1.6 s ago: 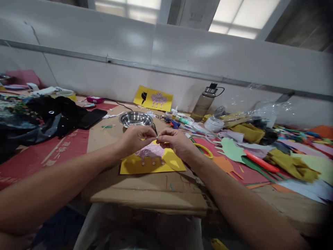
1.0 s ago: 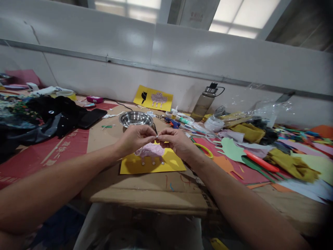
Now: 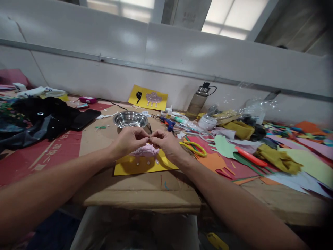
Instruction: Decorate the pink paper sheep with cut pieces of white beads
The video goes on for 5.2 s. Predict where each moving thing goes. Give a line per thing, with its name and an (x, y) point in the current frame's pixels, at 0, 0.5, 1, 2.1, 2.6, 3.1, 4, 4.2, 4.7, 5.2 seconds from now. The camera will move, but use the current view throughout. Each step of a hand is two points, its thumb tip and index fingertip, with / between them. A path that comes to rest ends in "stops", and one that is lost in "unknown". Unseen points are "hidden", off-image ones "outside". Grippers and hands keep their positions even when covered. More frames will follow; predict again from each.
left hand: (149, 140)/(150, 141) (147, 139)/(149, 141) (149, 137)/(150, 140) (148, 132)/(146, 134) (147, 129)/(145, 132) (152, 135)/(148, 139) (153, 137)/(154, 136) (152, 136)/(150, 133) (151, 134)/(148, 135) (150, 139)/(148, 131)
right hand: (149, 140)/(151, 142) (149, 140)/(150, 141) (150, 138)/(152, 141) (151, 137)/(153, 138) (153, 132)/(154, 135) (150, 135)/(148, 133) (152, 133)/(154, 134) (151, 134)/(154, 135) (156, 130)/(157, 130) (157, 128)/(158, 129)

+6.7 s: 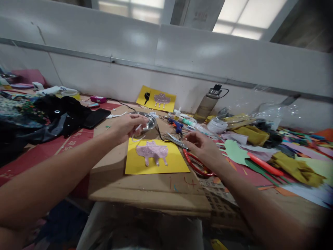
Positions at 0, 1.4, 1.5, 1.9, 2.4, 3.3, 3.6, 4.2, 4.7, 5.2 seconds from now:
large scissors with red and yellow handles: (188, 150) (171, 142) (165, 143) (156, 142) (155, 142) (155, 144) (170, 146) (203, 162) (200, 161) (206, 159)
string of white beads: (143, 131) (138, 130) (139, 130) (138, 134) (139, 134) (141, 134) (140, 130) (137, 133) stops
left hand: (148, 121)/(146, 121) (142, 126)/(141, 126) (143, 127)/(141, 126) (147, 130)/(144, 129) (145, 135)/(145, 132) (144, 135)/(144, 134) (145, 131)/(143, 130) stops
right hand: (183, 142)/(184, 140) (173, 151)/(169, 135) (165, 152)/(165, 136) (155, 149)/(157, 136) (154, 150)/(155, 137) (157, 153)/(156, 140) (169, 152)/(170, 141) (209, 166)/(204, 156) (190, 149)/(188, 151) (191, 148)/(190, 151)

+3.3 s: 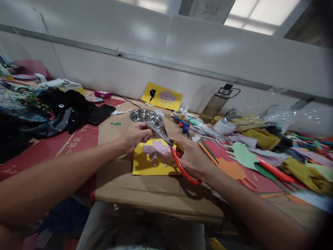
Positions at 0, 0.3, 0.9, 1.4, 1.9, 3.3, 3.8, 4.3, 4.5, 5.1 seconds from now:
large scissors with red and yellow handles: (172, 147) (187, 148) (216, 165) (214, 165) (221, 164) stops
small cut white bead piece: hidden hidden hidden hidden hidden (195, 145) (179, 151) (174, 154) (172, 157) (172, 157)
right hand: (166, 154)/(165, 140) (178, 153)/(179, 141) (217, 169)/(212, 158) (198, 150)/(195, 152) (199, 149)/(197, 153) (193, 147)/(194, 148) (178, 153)/(180, 154) (176, 154)/(175, 156) (174, 157)/(173, 159) (174, 157)/(172, 159)

